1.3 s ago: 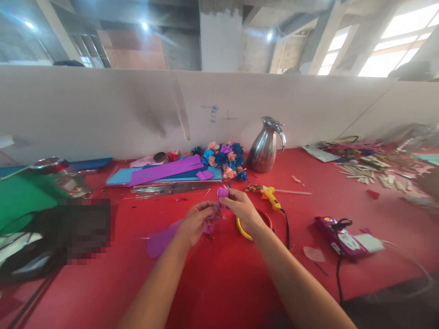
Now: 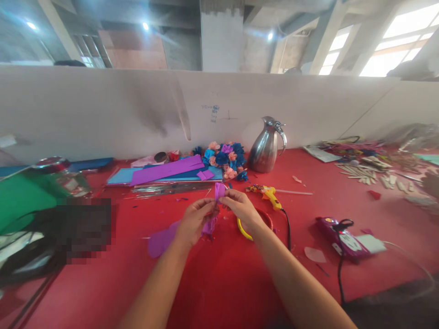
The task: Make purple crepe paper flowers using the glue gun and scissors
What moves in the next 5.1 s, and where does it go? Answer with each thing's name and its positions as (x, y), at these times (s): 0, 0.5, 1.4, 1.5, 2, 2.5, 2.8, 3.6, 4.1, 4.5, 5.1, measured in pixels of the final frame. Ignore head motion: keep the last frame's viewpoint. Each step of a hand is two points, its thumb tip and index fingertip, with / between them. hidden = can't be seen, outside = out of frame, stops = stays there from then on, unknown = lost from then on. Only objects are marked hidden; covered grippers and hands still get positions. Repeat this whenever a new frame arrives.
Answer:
rolled purple crepe paper bud on a stem: (219, 194) (217, 193) (206, 192) (207, 192) (205, 193) (203, 195) (202, 195) (209, 197) (206, 197) (207, 194) (212, 196)
left hand: (218, 203)/(217, 203) (217, 203)/(215, 201) (213, 201)/(208, 199) (213, 202)/(208, 199) (212, 202)/(208, 203) (212, 204)/(209, 205) (213, 206)/(208, 206) (214, 204)/(214, 203) (210, 201)/(212, 201) (210, 201)/(214, 201) (213, 201)/(215, 204)
right hand: (220, 200)/(220, 202) (221, 199)/(221, 202) (209, 212)/(210, 209) (207, 210)/(209, 212) (206, 211)/(206, 215) (205, 211)/(205, 219) (204, 212)/(204, 221) (210, 211)/(205, 214) (214, 204)/(210, 203) (219, 194)/(217, 205) (211, 201)/(215, 202)

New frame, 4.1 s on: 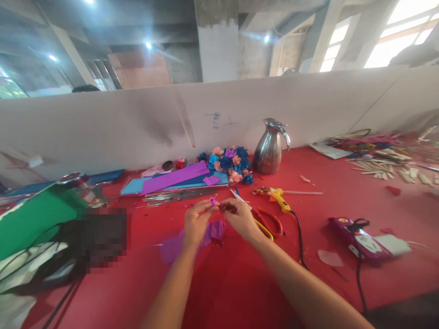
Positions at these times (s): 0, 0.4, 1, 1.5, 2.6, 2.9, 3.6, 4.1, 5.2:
rolled purple crepe paper bud on a stem: (213, 202) (214, 200) (219, 201) (217, 200) (208, 195) (216, 198) (218, 198) (199, 196) (172, 219)
left hand: (217, 206)/(219, 206) (216, 206)/(221, 205) (219, 206)/(222, 208) (217, 206)/(221, 207) (215, 204)/(215, 201) (218, 205)/(220, 203) (221, 206)/(223, 204) (206, 201)/(209, 207) (181, 228)/(178, 228)
right hand: (221, 209)/(217, 208) (225, 199)/(224, 210) (218, 207)/(221, 207) (222, 203)/(221, 207) (224, 202)/(224, 204) (221, 203)/(220, 204) (226, 201)/(223, 204) (222, 207)/(225, 212) (219, 217)/(216, 219)

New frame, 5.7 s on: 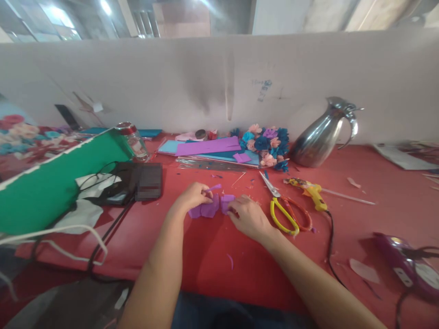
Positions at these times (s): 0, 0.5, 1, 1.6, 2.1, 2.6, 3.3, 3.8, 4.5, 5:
rolled purple crepe paper bud on a stem: (215, 188) (213, 183) (213, 182) (215, 183) (215, 186) (216, 190) (212, 183) (205, 180) (231, 177) (222, 170)
purple crepe paper petal: (209, 207) (209, 207) (209, 207) (209, 207) (209, 207) (216, 199) (217, 197) (225, 180) (289, 176) (249, 176)
yellow hot glue gun: (314, 193) (314, 193) (314, 193) (314, 193) (314, 193) (314, 193) (314, 193) (314, 193) (314, 193) (311, 184)
left hand: (213, 202)/(213, 200) (211, 194)/(209, 195) (211, 195)/(211, 194) (210, 190)/(208, 192) (211, 191)/(214, 190) (207, 192)/(212, 192) (212, 185)/(213, 186) (210, 177)/(210, 178) (245, 184)/(243, 178) (233, 177)/(229, 177)
right hand: (232, 211)/(229, 214) (236, 207)/(234, 211) (235, 207)/(233, 210) (236, 208)/(233, 211) (236, 208)/(233, 211) (236, 208)/(233, 211) (236, 208)/(233, 210) (235, 207)/(232, 210) (244, 187)/(244, 189) (302, 188)/(306, 183)

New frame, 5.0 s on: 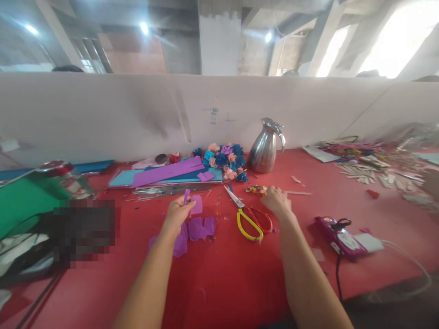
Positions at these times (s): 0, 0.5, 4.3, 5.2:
rolled purple crepe paper bud on a stem: (187, 196) (184, 196) (206, 189) (215, 195)
purple crepe paper petal: (196, 205) (199, 204) (229, 194) (227, 194)
left hand: (198, 201)/(195, 201) (197, 202)/(195, 203) (209, 199)/(211, 204) (221, 208)/(218, 204)
right hand: (262, 196)/(264, 190) (261, 193)/(261, 192) (229, 188)/(226, 195) (231, 187)/(226, 193)

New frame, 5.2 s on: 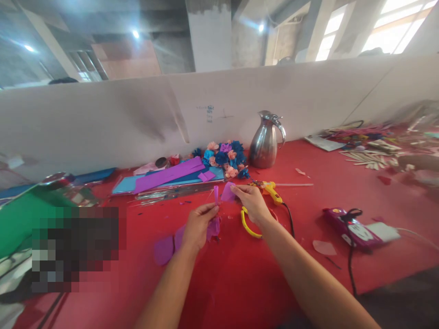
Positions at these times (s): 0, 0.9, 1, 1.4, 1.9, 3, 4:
rolled purple crepe paper bud on a stem: (216, 195) (221, 199) (221, 199) (221, 200) (221, 202) (214, 200) (214, 200)
purple crepe paper petal: (228, 193) (225, 194) (225, 194) (224, 196) (222, 199) (214, 196) (215, 197)
left hand: (222, 208)/(220, 204) (227, 212)/(222, 209) (227, 213)/(221, 211) (227, 214)/(222, 213) (228, 214)/(224, 214) (218, 209)/(218, 205) (220, 208)/(219, 206)
right hand: (231, 185)/(227, 192) (227, 188)/(225, 200) (227, 188)/(225, 199) (226, 190)/(226, 202) (225, 193)/(226, 203) (218, 206)/(215, 203) (216, 208)/(215, 205)

